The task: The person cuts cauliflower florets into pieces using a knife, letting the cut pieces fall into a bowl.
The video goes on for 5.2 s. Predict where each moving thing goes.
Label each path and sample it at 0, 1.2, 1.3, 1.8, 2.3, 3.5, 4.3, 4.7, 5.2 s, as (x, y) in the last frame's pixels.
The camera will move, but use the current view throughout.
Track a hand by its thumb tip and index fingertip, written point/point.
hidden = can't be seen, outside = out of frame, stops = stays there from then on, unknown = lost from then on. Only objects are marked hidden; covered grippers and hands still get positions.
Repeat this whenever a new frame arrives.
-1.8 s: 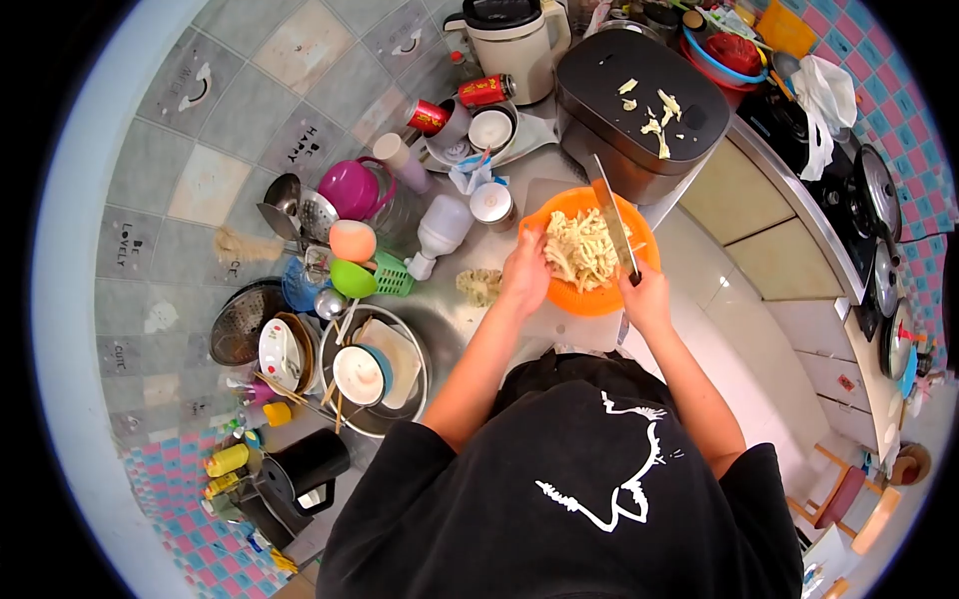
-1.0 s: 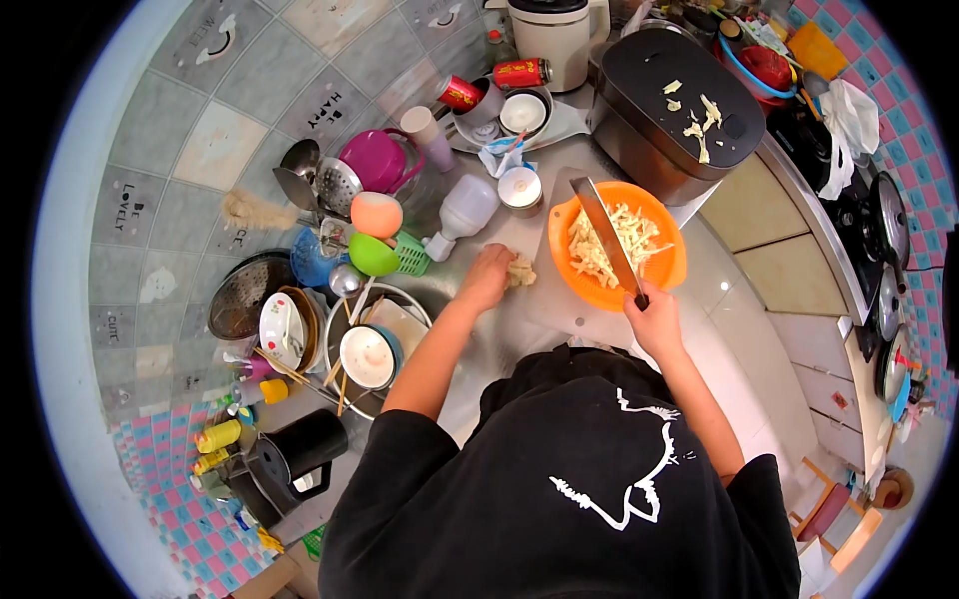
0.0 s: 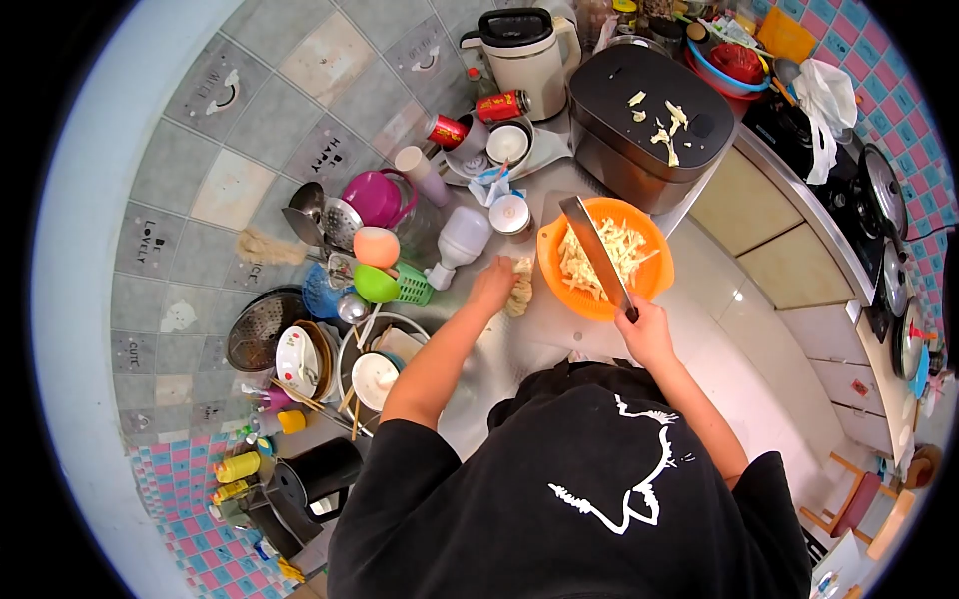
steel cleaver with dark handle: (596, 255) (633, 233) (626, 249) (567, 264) (568, 260) (597, 249) (625, 232) (606, 234) (656, 200)
large cauliflower chunk: (518, 289) hidden hidden hidden (545, 288) (545, 288) (524, 294) (514, 292) (613, 234)
left hand: (517, 278)/(505, 267) (579, 225)/(588, 207) (580, 218)/(590, 209) (564, 212)/(576, 210) (567, 216)/(579, 210) (583, 239)/(590, 236) (514, 279)/(512, 265) (502, 292)/(504, 275) (602, 257)/(591, 264)
right hand: (620, 314)/(621, 295) (646, 303)/(648, 283) (644, 310)/(645, 284) (617, 317)/(620, 284) (617, 332)/(620, 281) (618, 299)/(621, 261) (634, 289)/(635, 282) (621, 295)/(624, 290) (619, 248)/(634, 240)

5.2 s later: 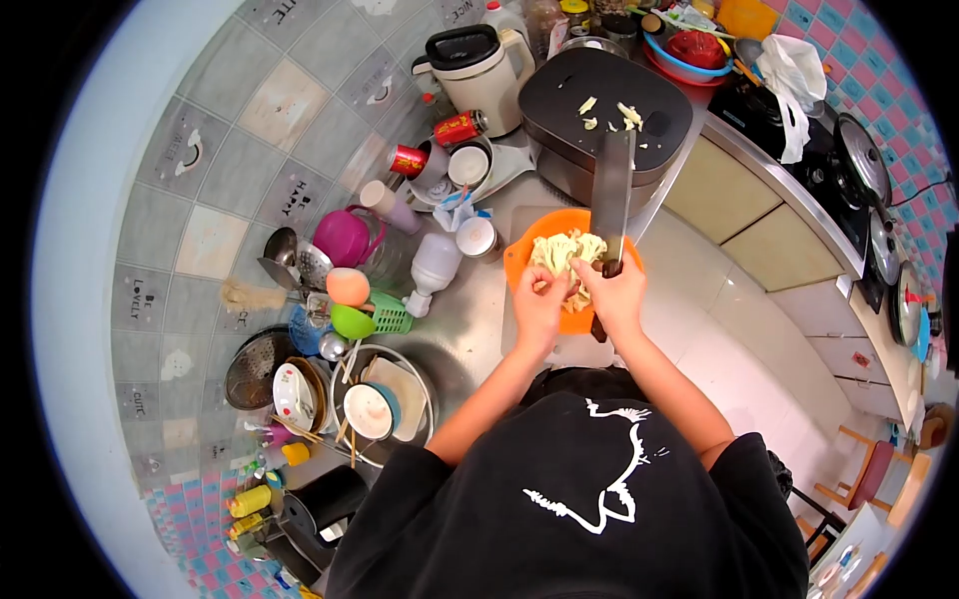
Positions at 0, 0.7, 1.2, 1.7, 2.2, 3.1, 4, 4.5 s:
steel cleaver with dark handle: (611, 210) (623, 194) (542, 259) (508, 302) (502, 299) (507, 270) (544, 268) (570, 261)
large cauliflower chunk: (566, 253) (580, 250) (589, 241) stops
left hand: (563, 274)/(553, 282) (566, 270)/(569, 272) (518, 236)/(531, 236) (514, 232)/(530, 236) (508, 239)/(528, 241) (512, 254)/(531, 258) (533, 256)/(546, 259) (519, 238)/(537, 237)
right hand: (577, 264)/(594, 254) (597, 266)/(614, 239) (586, 310)/(589, 276) (572, 337)/(566, 311) (571, 343)/(562, 310) (567, 327)/(560, 289) (582, 312)/(576, 279) (592, 312)/(589, 283)

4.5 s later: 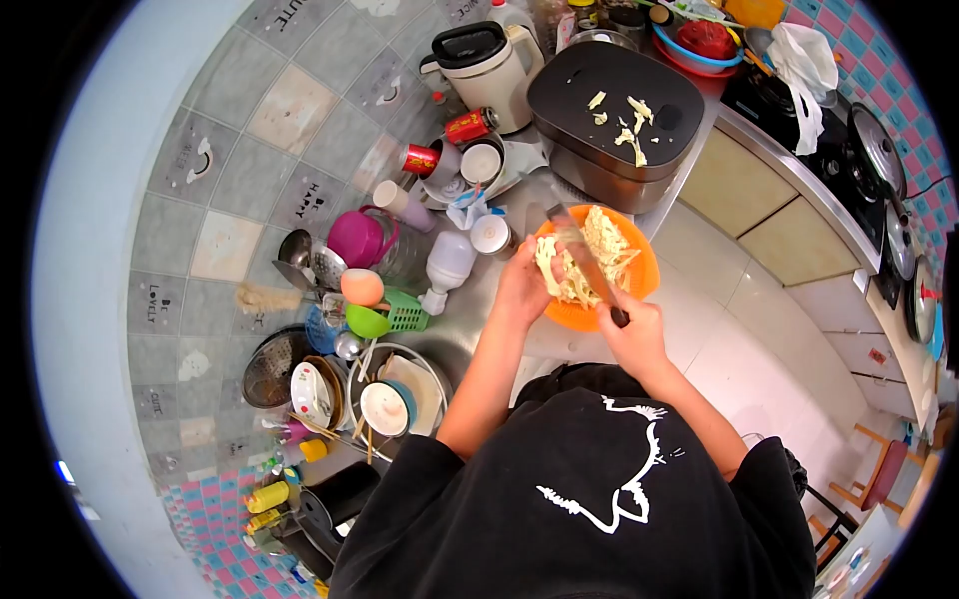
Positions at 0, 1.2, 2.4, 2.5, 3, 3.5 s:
steel cleaver with dark handle: (581, 259) (511, 297) (519, 266) (520, 262) (546, 264) (564, 269)
small cauliflower floret: (547, 264) (526, 254) (549, 254) (550, 253) (558, 257) (562, 282)
left hand: (531, 237)/(549, 235) (503, 228)/(522, 230) (525, 240)/(542, 246) (526, 241)/(542, 246) (528, 252)/(545, 251) (553, 272)/(553, 261)
right hand: (604, 311)/(601, 282) (580, 349)/(567, 311) (575, 327)/(565, 285) (574, 324)/(565, 283) (579, 305)/(572, 276) (602, 314)/(596, 285)

